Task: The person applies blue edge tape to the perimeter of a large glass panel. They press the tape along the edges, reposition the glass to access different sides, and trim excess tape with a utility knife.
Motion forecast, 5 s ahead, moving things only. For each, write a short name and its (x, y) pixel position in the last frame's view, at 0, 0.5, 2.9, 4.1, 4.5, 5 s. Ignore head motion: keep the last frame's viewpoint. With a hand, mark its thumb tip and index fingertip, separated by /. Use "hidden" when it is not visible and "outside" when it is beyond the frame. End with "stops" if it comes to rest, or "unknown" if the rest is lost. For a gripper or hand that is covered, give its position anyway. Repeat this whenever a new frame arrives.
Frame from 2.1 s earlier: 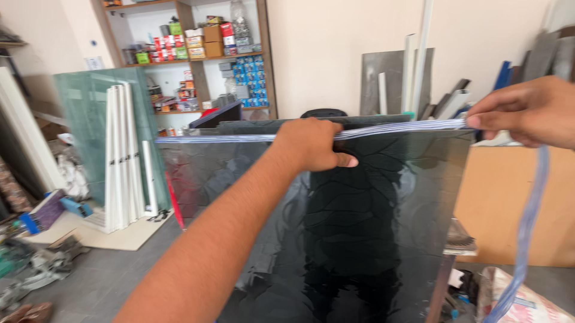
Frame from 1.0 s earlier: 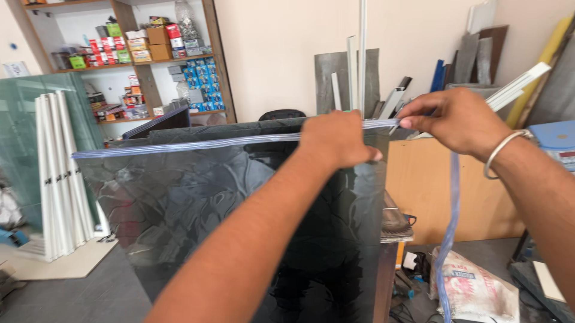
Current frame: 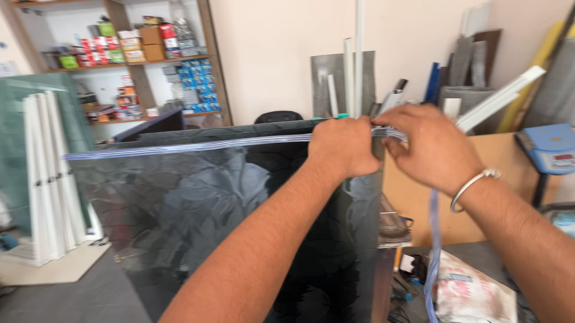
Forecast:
dark patterned glass panel: (234, 229) (252, 229) (271, 226) (266, 223) (273, 231) (251, 232)
blue edge tape strip: (301, 139) (296, 141) (299, 141) (295, 138) (229, 143) (239, 147)
left hand: (376, 162)/(360, 133) (265, 171)/(245, 127) (86, 136)/(95, 143) (82, 135)/(90, 133) (79, 136)/(81, 129) (78, 145)/(83, 133)
right hand: (389, 141)/(381, 124) (344, 153)/(342, 129) (418, 137)/(408, 127) (337, 137)/(340, 130) (241, 143)/(244, 139) (147, 166)/(143, 153)

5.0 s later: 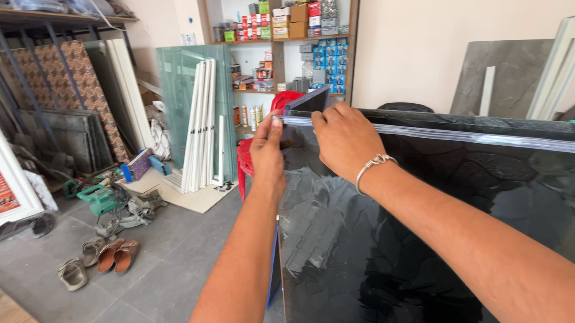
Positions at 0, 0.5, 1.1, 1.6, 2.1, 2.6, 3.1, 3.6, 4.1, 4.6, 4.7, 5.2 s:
dark patterned glass panel: (422, 233) (395, 222) (387, 219) (389, 217) (411, 225) (434, 237) (424, 229) stops
blue edge tape strip: (431, 135) (399, 131) (395, 132) (402, 134) (421, 134) (491, 141) (494, 142) (523, 149) (510, 151) (512, 145) (501, 145) (499, 146)
left hand: (279, 105)/(281, 95) (275, 107)/(286, 97) (275, 111)/(279, 105) (275, 115)/(280, 104) (281, 107)/(286, 108) (283, 90)/(285, 85) outside outside outside outside outside outside
right hand: (323, 136)/(321, 122) (296, 137)/(287, 115) (309, 140)/(299, 118) (298, 139)/(279, 120) (319, 152)/(304, 115) outside outside outside outside outside outside outside

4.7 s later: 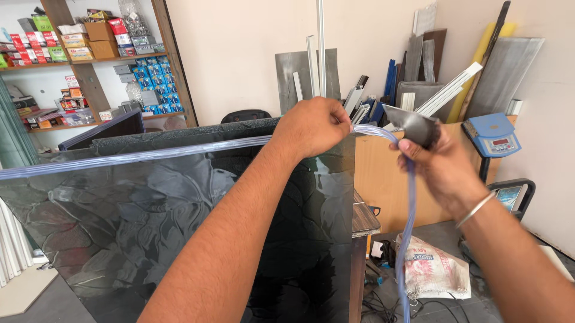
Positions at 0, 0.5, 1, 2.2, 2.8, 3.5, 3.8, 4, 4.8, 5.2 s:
flat metal cutting blade: (413, 125) (398, 105) (402, 115) (361, 123) (367, 108) (395, 81) (380, 107) (390, 75) (375, 120) (376, 119)
right hand: (401, 143)/(405, 128) (398, 124)/(400, 108) (399, 129)/(406, 122) (357, 133)/(365, 132) (369, 121)/(373, 133) (388, 98)/(391, 102) (378, 112)/(382, 106) (382, 86)/(386, 79) (378, 128)/(383, 101) (378, 130)/(385, 102)

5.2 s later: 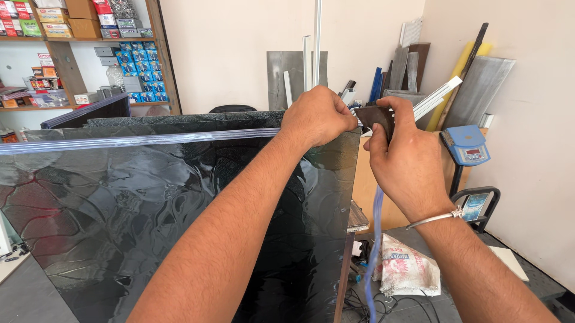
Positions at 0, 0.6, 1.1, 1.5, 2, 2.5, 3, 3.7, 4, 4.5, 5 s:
flat metal cutting blade: (375, 118) (370, 117) (370, 120) (372, 115) (361, 106) (353, 107) (355, 108) (360, 108) (359, 107) (353, 111) (366, 114)
left hand: (358, 127)/(350, 123) (357, 126)/(348, 122) (353, 127)/(346, 123) (353, 126)/(344, 126) (354, 127)/(342, 126) (354, 122)/(342, 123) (355, 120)/(341, 123) (348, 123)/(338, 124) (346, 122)/(336, 123) (350, 123)/(338, 124) (351, 121)/(341, 122)
right hand: (376, 128)/(384, 103) (371, 128)/(380, 104) (370, 126)/(380, 103) (372, 121)/(380, 97) (362, 109)/(370, 91) (370, 107)/(364, 100) (365, 106)/(367, 94) (362, 101)/(366, 99) (361, 101)/(365, 100) (356, 106)/(362, 99) (363, 108)/(367, 99)

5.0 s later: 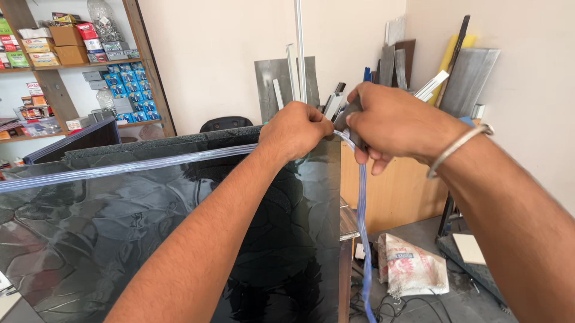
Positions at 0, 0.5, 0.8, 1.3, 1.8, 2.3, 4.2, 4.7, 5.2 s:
dark patterned glass panel: (175, 240) (175, 240) (175, 240) (175, 240) (175, 240) (175, 240) (226, 251) (238, 279) (241, 282)
blue edge tape strip: (248, 149) (250, 149) (249, 148) (250, 148) (247, 152) (246, 155) (364, 260) (407, 289) (408, 297)
flat metal cutting blade: (349, 121) (340, 120) (340, 121) (381, 188) hidden hidden hidden hidden hidden
left hand: (335, 129)/(326, 130) (331, 131)/(326, 133) (330, 131)/(324, 133) (331, 140)/(326, 131) (331, 166)/(319, 142) (331, 173)/(325, 128) (165, 199)/(143, 185) unknown
right hand: (344, 116)/(349, 105) (345, 117)/(347, 108) (342, 117)/(346, 108) (373, 180)/(370, 179) (347, 177)/(345, 172) (359, 145)/(357, 146) (334, 283)/(355, 291) (370, 243)/(375, 236) (373, 246)/(382, 241)

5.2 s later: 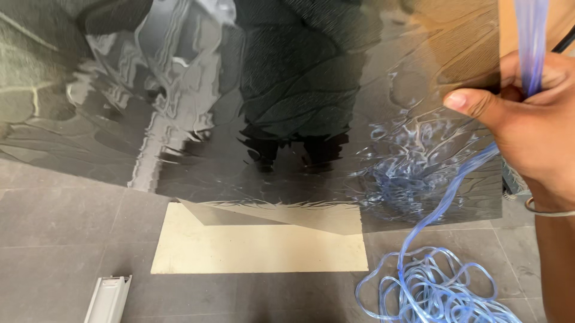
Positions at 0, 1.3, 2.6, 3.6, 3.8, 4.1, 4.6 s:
dark patterned glass panel: (261, 103) (158, 249) (169, 235) (207, 224) (207, 220) (205, 220) (204, 225)
blue edge tape strip: (467, 168) (119, 211) (103, 224) (163, 163) (161, 165) (165, 163) (196, 195)
left hand: (93, 21)/outside (97, 230)/(51, 221) (17, 257)/outside (29, 214)/(35, 184) (30, 215)/(40, 184) (43, 218)/(52, 198) (83, 215)/(80, 190)
right hand: (451, 99)/(467, 94) (150, 218)/(157, 212) (141, 226)/(146, 220) (184, 163)/(191, 159) (183, 161)/(190, 160) (189, 158)/(196, 160) (263, 186)/(265, 188)

